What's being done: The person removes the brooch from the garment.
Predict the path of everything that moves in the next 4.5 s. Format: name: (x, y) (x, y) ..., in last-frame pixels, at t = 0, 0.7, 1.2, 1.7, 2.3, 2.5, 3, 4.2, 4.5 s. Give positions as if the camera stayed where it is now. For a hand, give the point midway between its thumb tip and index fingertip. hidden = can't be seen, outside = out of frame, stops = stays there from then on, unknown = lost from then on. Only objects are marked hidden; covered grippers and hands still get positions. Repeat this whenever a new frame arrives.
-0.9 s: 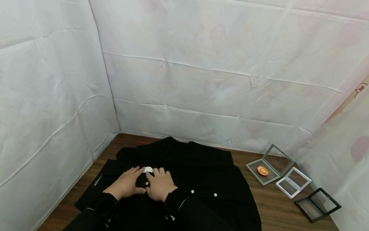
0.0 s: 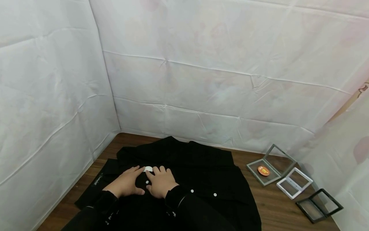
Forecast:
red round brooch with yellow design: (148, 169) (149, 170) (149, 169) (146, 168) (145, 168) (145, 170) (144, 170) (141, 171) (141, 171)
right hand: (143, 181) (142, 180) (143, 180) (146, 172) (146, 170) (146, 171) (146, 173) (142, 172) (140, 171)

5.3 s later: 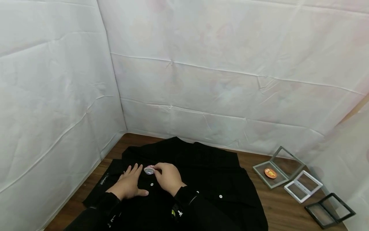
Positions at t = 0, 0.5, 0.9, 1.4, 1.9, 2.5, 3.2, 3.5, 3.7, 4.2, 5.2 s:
red round brooch with yellow design: (149, 170) (166, 163) (190, 179) (197, 187) (198, 195) (197, 207) (197, 199) (197, 191) (197, 191) (200, 193) (203, 193)
left hand: (144, 181) (154, 171) (174, 178) (188, 180) (192, 189) (192, 209) (191, 201) (190, 193) (190, 192) (193, 196) (196, 198)
right hand: (152, 170) (168, 166) (192, 180) (200, 188) (200, 197) (196, 208) (194, 201) (196, 196) (198, 194) (197, 195) (200, 194)

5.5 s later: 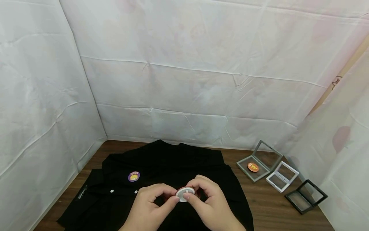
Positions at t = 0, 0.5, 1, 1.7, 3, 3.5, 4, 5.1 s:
red round brooch with yellow design: (185, 194) (184, 192) (183, 192) (182, 192) (183, 203) (185, 201) (210, 195) (273, 175)
left hand: (179, 199) (178, 197) (176, 195) (174, 197) (182, 204) (170, 205) (149, 220) unknown
right hand: (184, 195) (183, 194) (182, 194) (181, 193) (183, 207) (183, 206) (204, 198) (273, 178)

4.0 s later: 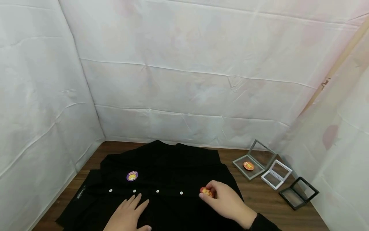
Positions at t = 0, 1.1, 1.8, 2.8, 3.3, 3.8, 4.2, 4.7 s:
red round brooch with yellow design: (206, 192) (268, 173) (267, 172) (267, 173) (268, 173) hidden hidden hidden
right hand: (201, 195) (268, 176) (265, 179) (270, 176) (272, 177) unknown

